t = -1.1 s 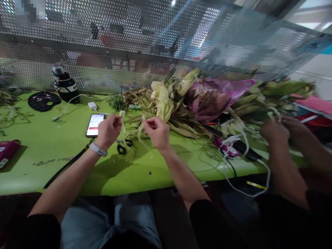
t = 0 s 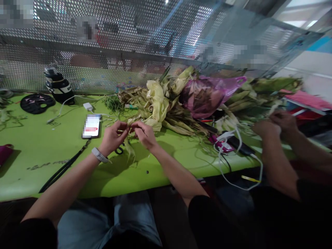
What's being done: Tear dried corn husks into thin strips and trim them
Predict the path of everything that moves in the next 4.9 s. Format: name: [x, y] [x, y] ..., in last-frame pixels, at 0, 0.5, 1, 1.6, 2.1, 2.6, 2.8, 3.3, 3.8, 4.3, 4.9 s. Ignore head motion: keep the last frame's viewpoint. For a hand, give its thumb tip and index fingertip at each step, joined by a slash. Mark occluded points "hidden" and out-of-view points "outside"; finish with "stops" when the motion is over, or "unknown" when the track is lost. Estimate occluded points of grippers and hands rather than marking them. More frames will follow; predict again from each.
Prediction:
bunch of thin corn husk strips: [128, 140] [117, 145] [122, 140] [132, 131] [131, 134] [133, 130] [132, 130] [133, 129] [136, 128] stops
left hand: [130, 130]/[128, 128] [130, 128]/[129, 128] [132, 132]/[132, 134] [131, 132]/[131, 127] [134, 134]/[133, 140] [133, 136]/[126, 132] [132, 136]/[127, 132] [133, 137]/[127, 137] [133, 132]/[127, 133] [131, 132]/[133, 136] [121, 142]/[123, 149]
right hand: [135, 128]/[130, 129] [133, 124]/[128, 118] [135, 125]/[136, 127] [144, 118]/[145, 121] [143, 121]/[143, 122] [144, 119]/[146, 121] [144, 119]/[145, 121] [145, 117]/[146, 120] [147, 116]/[149, 119] [151, 113]/[152, 117] [156, 112]/[156, 114]

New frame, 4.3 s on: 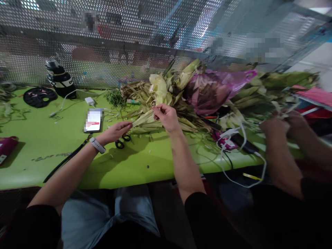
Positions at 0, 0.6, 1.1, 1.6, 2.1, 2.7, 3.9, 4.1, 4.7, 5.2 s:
bunch of thin corn husk strips: [138, 122] [138, 123] [136, 129] [133, 132] [133, 130] [133, 130] [127, 128] [125, 128] [110, 115] [99, 108]
left hand: [132, 127]/[134, 131] [121, 136]/[124, 144] [106, 121]/[112, 123] [140, 123]/[143, 133] [132, 129]/[134, 137] [129, 133]/[134, 141] [119, 133]/[121, 139] [117, 132]/[118, 137] [109, 115]/[110, 117] [97, 111]/[100, 113]
right hand: [152, 108]/[154, 111] [157, 107]/[158, 109] [152, 112]/[152, 115] [145, 117]/[144, 119] [144, 117]/[145, 119] [145, 116]/[146, 118] [140, 115]/[142, 117] [139, 115]/[141, 117] [135, 117]/[136, 116] [137, 114]/[136, 114]

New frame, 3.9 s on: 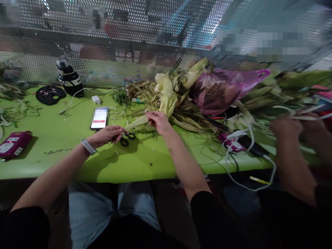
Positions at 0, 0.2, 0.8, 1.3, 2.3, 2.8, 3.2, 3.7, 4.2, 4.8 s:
bunch of thin corn husk strips: [132, 126] [130, 126] [116, 113] [106, 106] [114, 114] [119, 121] [119, 123] [120, 124] [122, 128] [122, 129]
wide pale corn husk: hidden hidden hidden hidden hidden [132, 119] [127, 125] [128, 126] [127, 129] [128, 132]
left hand: [124, 131]/[126, 136] [122, 129]/[123, 134] [114, 113]/[115, 116] [104, 109]/[106, 111] [114, 116]/[117, 119] [120, 120]/[123, 120] [124, 125]/[125, 127] [126, 128]/[126, 129] [127, 129]/[124, 133] [127, 132]/[125, 136]
right hand: [145, 114]/[147, 116] [144, 114]/[146, 116] [140, 115]/[141, 115] [142, 113]/[141, 113] [147, 113]/[146, 114] [133, 118]/[134, 118] [128, 126]/[130, 125] [127, 128]/[131, 126] [129, 129]/[130, 130] [130, 133]/[131, 133]

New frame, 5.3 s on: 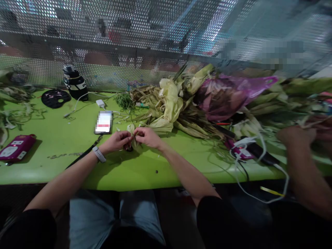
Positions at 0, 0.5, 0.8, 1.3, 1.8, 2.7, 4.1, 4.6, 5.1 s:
bunch of thin corn husk strips: [128, 136] [128, 134] [127, 135] [126, 134] [126, 134] hidden [131, 143] [130, 141] [130, 134]
wide pale corn husk: [133, 137] [133, 137] [132, 135] [132, 134] [131, 134] [131, 134] [123, 146] [133, 140] [149, 104]
left hand: [133, 139]/[131, 142] [132, 136]/[130, 139] [133, 137]/[132, 140] [132, 136]/[129, 139] [131, 136]/[128, 139] [130, 138]/[127, 142] [123, 141]/[121, 144] [133, 141]/[129, 143] [126, 128]/[123, 127]
right hand: [135, 139]/[134, 138] [135, 135]/[132, 126] [136, 135]/[132, 125] [136, 134]/[134, 125] [134, 136]/[135, 136] [133, 139]/[133, 140] [169, 112]/[169, 113] [134, 135]/[134, 136] [151, 104]/[151, 107]

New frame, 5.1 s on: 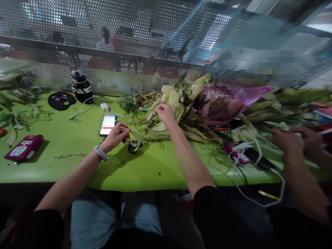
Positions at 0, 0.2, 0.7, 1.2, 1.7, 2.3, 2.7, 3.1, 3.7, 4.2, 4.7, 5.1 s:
bunch of thin corn husk strips: [135, 137] [135, 137] [136, 137] [135, 136] [134, 141] [136, 141] [138, 141] [139, 143] [136, 138] [135, 136] [134, 136] [132, 135]
wide pale corn husk: [153, 109] [150, 116] stops
left hand: [131, 131]/[128, 130] [131, 130]/[127, 130] [134, 134]/[133, 132] [132, 135]/[131, 140] [129, 130]/[130, 133] [136, 140]/[133, 145] [136, 141]/[137, 146] [140, 147]/[141, 152] [135, 134]/[135, 138] [134, 134]/[134, 137] [132, 134]/[132, 138] [129, 132]/[130, 136]
right hand: [155, 109]/[155, 111] [142, 128]/[142, 130] [139, 136]/[138, 137] [141, 136]/[141, 136] [141, 151]/[141, 151] [139, 146]/[138, 147] [146, 140]/[146, 139] [135, 134]/[136, 134] [137, 141]/[136, 135] [134, 134]/[135, 134] [135, 137]/[136, 139] [137, 134]/[137, 136]

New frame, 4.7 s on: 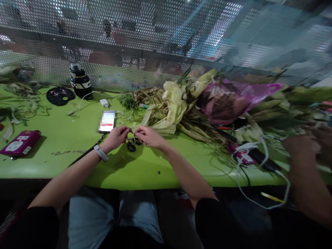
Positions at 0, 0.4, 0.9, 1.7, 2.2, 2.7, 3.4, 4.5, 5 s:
left hand: [132, 131]/[131, 135] [128, 129]/[129, 133] [131, 129]/[131, 132] [134, 135]/[137, 135] [133, 136]/[134, 132] [136, 138]/[137, 139] [131, 130]/[131, 129] [131, 131]/[132, 132] [136, 138]/[137, 138]
right hand: [134, 134]/[135, 136] [137, 131]/[136, 133] [130, 131]/[131, 130] [135, 127]/[136, 130] [136, 126]/[140, 128] [136, 125]/[139, 127] [132, 133]/[131, 132] [134, 133]/[134, 135] [134, 129]/[137, 131]

